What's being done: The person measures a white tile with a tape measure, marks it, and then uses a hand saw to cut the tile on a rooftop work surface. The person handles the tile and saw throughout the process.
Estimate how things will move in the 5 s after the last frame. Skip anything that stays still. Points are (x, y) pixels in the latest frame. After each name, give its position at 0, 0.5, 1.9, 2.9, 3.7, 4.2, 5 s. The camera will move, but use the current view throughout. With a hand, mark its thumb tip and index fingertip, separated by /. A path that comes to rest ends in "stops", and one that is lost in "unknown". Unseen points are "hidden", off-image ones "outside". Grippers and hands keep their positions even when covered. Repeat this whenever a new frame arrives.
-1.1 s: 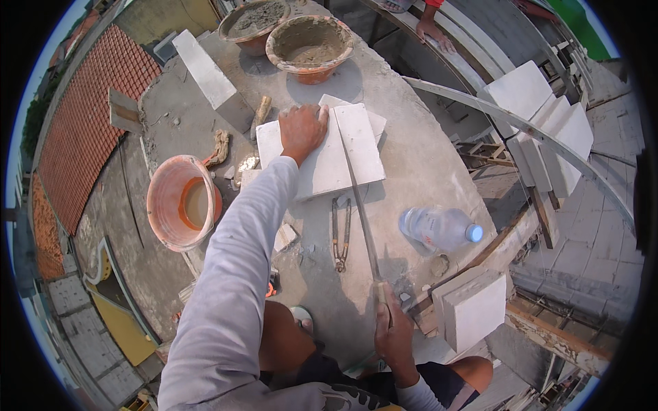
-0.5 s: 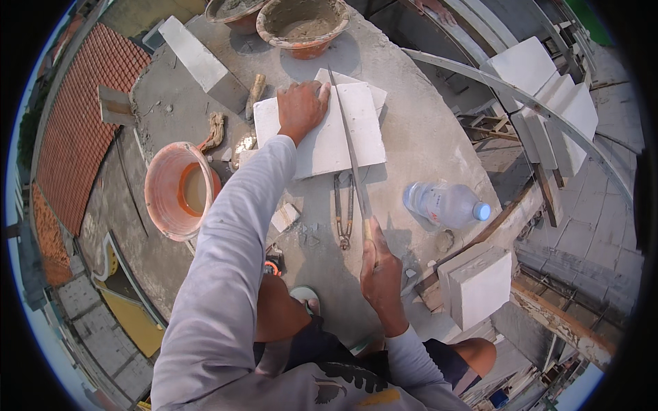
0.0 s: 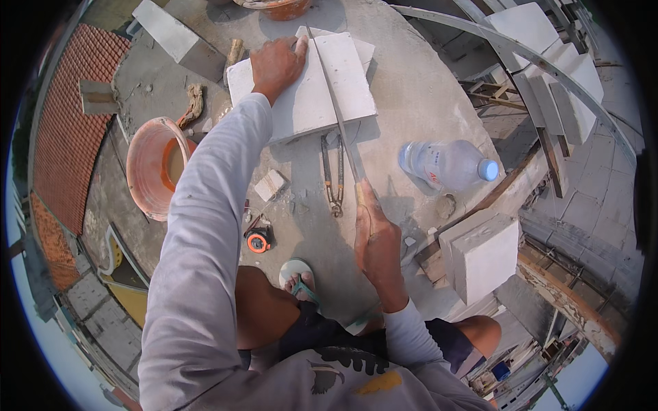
hand saw with pale yellow handle: (344, 142) (346, 164) (339, 104) (354, 167) (347, 148) (346, 139) (347, 170)
left hand: (304, 40)/(294, 43) (303, 41)/(293, 43) (305, 37)/(295, 42) (302, 35)/(292, 39) (305, 35)/(294, 39) (306, 37)/(295, 36) (286, 55)/(288, 41)
right hand: (362, 219)/(367, 189) (362, 242)/(367, 216) (353, 182)/(358, 154) (375, 244)/(381, 219) (370, 233)/(371, 214) (363, 213)/(367, 194) (367, 259)/(371, 237)

